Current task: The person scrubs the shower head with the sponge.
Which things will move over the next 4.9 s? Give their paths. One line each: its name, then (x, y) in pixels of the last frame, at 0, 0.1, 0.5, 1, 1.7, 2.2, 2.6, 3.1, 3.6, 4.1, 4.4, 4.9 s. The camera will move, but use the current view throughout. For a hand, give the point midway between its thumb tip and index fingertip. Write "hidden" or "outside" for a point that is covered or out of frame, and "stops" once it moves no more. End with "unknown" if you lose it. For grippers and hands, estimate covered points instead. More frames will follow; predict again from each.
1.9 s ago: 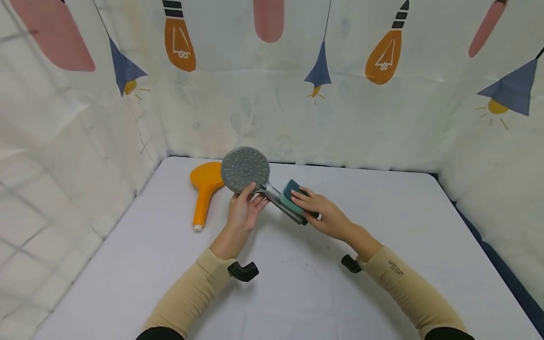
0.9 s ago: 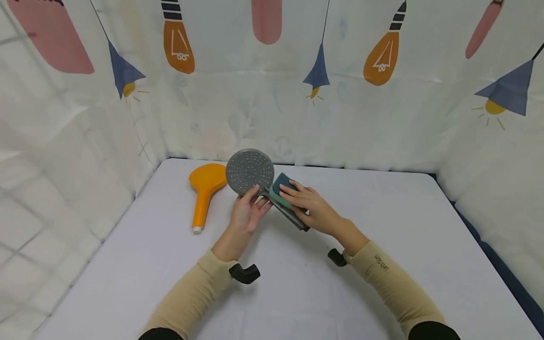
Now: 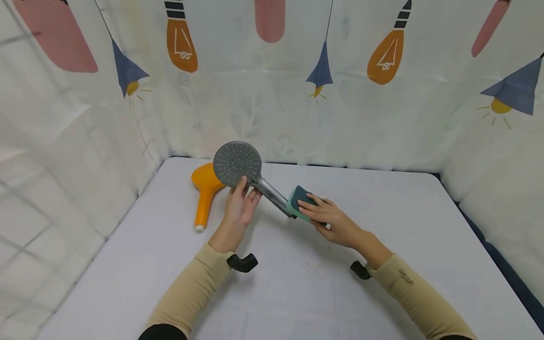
gray shower head: (252, 179) (253, 179) (259, 180) (264, 182) (266, 186) stops
teal scrubbing sponge: (305, 205) (306, 205) (305, 203) (308, 199) (308, 196) (299, 201) (294, 205) (295, 205) (289, 187) (296, 215) (299, 206) (286, 194)
left hand: (234, 174) (235, 174) (246, 178) (254, 182) (263, 185) (258, 178) (258, 179) (254, 179) (265, 184) (251, 178) (253, 177) (259, 182)
right hand: (297, 218) (298, 218) (298, 215) (301, 210) (300, 208) (293, 214) (287, 220) (284, 221) (278, 204) (289, 234) (292, 225) (276, 216)

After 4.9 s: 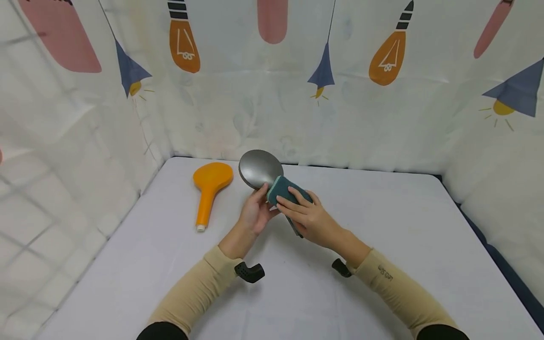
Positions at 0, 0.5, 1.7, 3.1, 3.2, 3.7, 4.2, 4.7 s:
gray shower head: (270, 184) (274, 186) (275, 186) (280, 199) (277, 199) (271, 191) (277, 189) (272, 189)
teal scrubbing sponge: (287, 195) (294, 207) (295, 197) (290, 186) (287, 192) (297, 226) (289, 208) (294, 204)
left hand: (260, 182) (263, 184) (259, 180) (268, 191) (265, 190) (254, 184) (263, 186) (254, 181)
right hand: (276, 216) (284, 230) (289, 206) (282, 198) (281, 208) (293, 246) (280, 230) (289, 223)

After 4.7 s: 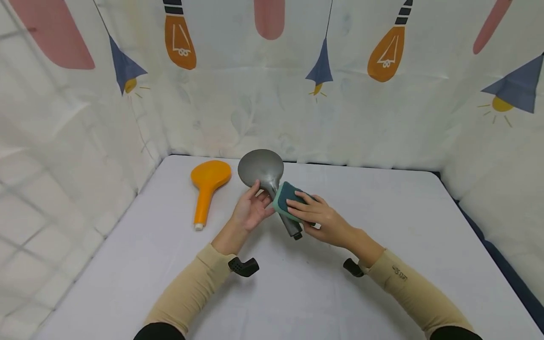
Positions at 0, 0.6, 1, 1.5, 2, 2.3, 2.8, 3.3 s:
gray shower head: (270, 187) (265, 185) (262, 187) (260, 185) (253, 188) stops
teal scrubbing sponge: (292, 202) (295, 213) (306, 199) (341, 180) (369, 178) (384, 182) (397, 189) (398, 191)
left hand: (251, 180) (252, 181) (250, 183) (249, 183) (240, 186) stops
right hand: (287, 221) (289, 233) (300, 214) (329, 188) (356, 180) (369, 182) (382, 189) (384, 191)

